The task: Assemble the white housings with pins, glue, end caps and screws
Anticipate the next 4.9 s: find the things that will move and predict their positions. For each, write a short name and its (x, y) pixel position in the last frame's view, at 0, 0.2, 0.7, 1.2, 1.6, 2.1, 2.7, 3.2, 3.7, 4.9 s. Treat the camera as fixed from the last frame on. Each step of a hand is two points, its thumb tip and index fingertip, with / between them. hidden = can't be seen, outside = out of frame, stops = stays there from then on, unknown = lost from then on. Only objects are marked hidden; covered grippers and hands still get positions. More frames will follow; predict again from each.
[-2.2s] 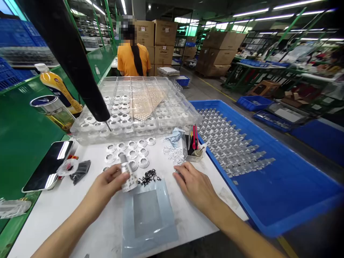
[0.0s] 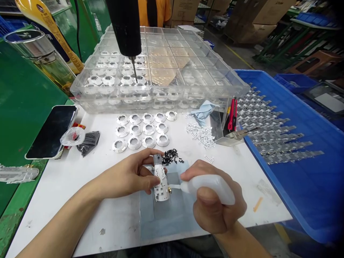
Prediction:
translucent glue bottle: (209, 188) (208, 188) (206, 188) (212, 189) (208, 188) (225, 197) (211, 203) (209, 203) hidden hidden
right hand: (200, 188)/(184, 181) (197, 189)/(183, 180) (195, 190)/(182, 180) (204, 190)/(188, 180) (196, 187)/(184, 180) (222, 205)/(192, 187) (199, 213)/(184, 195) (198, 214)/(185, 195) unknown

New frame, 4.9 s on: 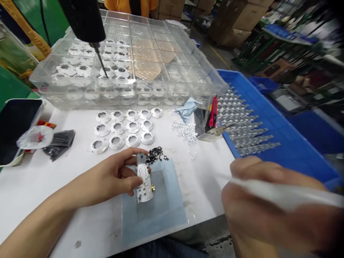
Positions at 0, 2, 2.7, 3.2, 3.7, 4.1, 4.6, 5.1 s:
thin metal pick tool: hidden (212, 146) (212, 147) (225, 144) (239, 141) (219, 152) (220, 151) hidden

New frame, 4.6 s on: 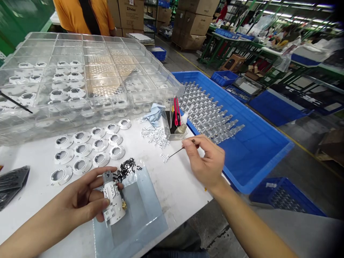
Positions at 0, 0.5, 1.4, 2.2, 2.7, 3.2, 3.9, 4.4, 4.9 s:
white cylindrical housing: (113, 200) (113, 200) (114, 197) (105, 191) (105, 193) (106, 194) (108, 195) (106, 185) (103, 182)
left hand: (112, 192)/(114, 168) (112, 197)/(118, 169) (112, 194)/(117, 164) (105, 192)/(112, 156) (106, 197)/(113, 159) (108, 196)/(115, 157) (110, 200)/(117, 159) (105, 202)/(96, 167) (110, 194)/(116, 163)
right hand: (188, 141)/(186, 147) (194, 120)/(194, 119) (156, 173)/(158, 166) (128, 212)/(117, 219) (127, 208)/(115, 213) (128, 209)/(116, 213) (121, 206)/(121, 198) (124, 188)/(127, 165) (110, 181)/(111, 163)

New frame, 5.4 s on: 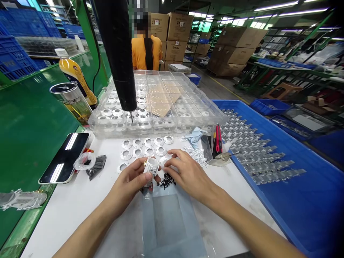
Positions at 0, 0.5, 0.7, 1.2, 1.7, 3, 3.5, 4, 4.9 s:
white cylindrical housing: (150, 171) (155, 176) (157, 182) (160, 194) (162, 199) (168, 200) (166, 223) (168, 228) (168, 228)
white round end cap: (165, 161) (198, 192) (197, 198) (191, 199) (180, 199) (177, 193) (172, 212) (172, 221) (173, 220)
black electric screwdriver: (117, 52) (117, 52) (117, 52) (117, 52) (117, 52) (117, 52) (222, 81) (210, 114) hidden
left hand: (154, 172)/(158, 163) (162, 182)/(158, 173) (165, 189)/(161, 174) (169, 203)/(172, 187) (171, 209)/(177, 193) (178, 208)/(178, 195) (174, 227)/(173, 192) (190, 233)/(179, 204) (190, 232)/(182, 206)
right hand: (168, 167)/(165, 169) (202, 199)/(194, 188) (200, 206)/(192, 194) (194, 209)/(188, 185) (182, 211)/(177, 184) (166, 113)/(169, 93) unknown

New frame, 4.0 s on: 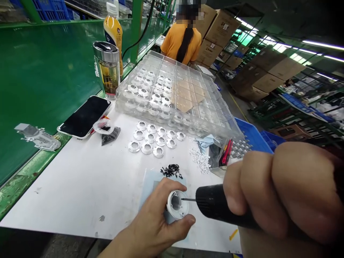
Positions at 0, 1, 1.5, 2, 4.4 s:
white cylindrical housing: (171, 209) (171, 209) (172, 209) (137, 188) (163, 201)
white round end cap: (177, 204) (179, 204) (179, 203) (141, 177) (171, 200)
black electric screwdriver: (305, 116) hidden (267, 149) (269, 128) hidden
left hand: (192, 219)/(186, 193) (192, 218)/(189, 195) (192, 216)/(190, 194) (156, 180)/(148, 160) (182, 205)/(171, 189)

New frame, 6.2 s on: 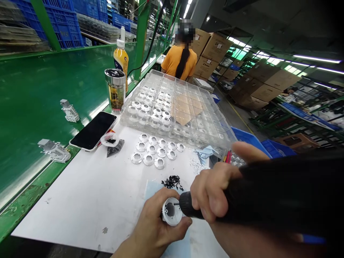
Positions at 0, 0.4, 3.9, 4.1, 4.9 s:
white cylindrical housing: (166, 214) (154, 201) (166, 213) (165, 214) (147, 204)
white round end cap: (172, 211) (158, 194) (174, 211) (173, 212) (155, 194)
black electric screwdriver: hidden (289, 156) (275, 194) (269, 192) hidden
left hand: (187, 219)/(181, 205) (161, 202)/(161, 176) (181, 225)/(181, 196) (181, 224)/(180, 197) (163, 202)/(156, 176)

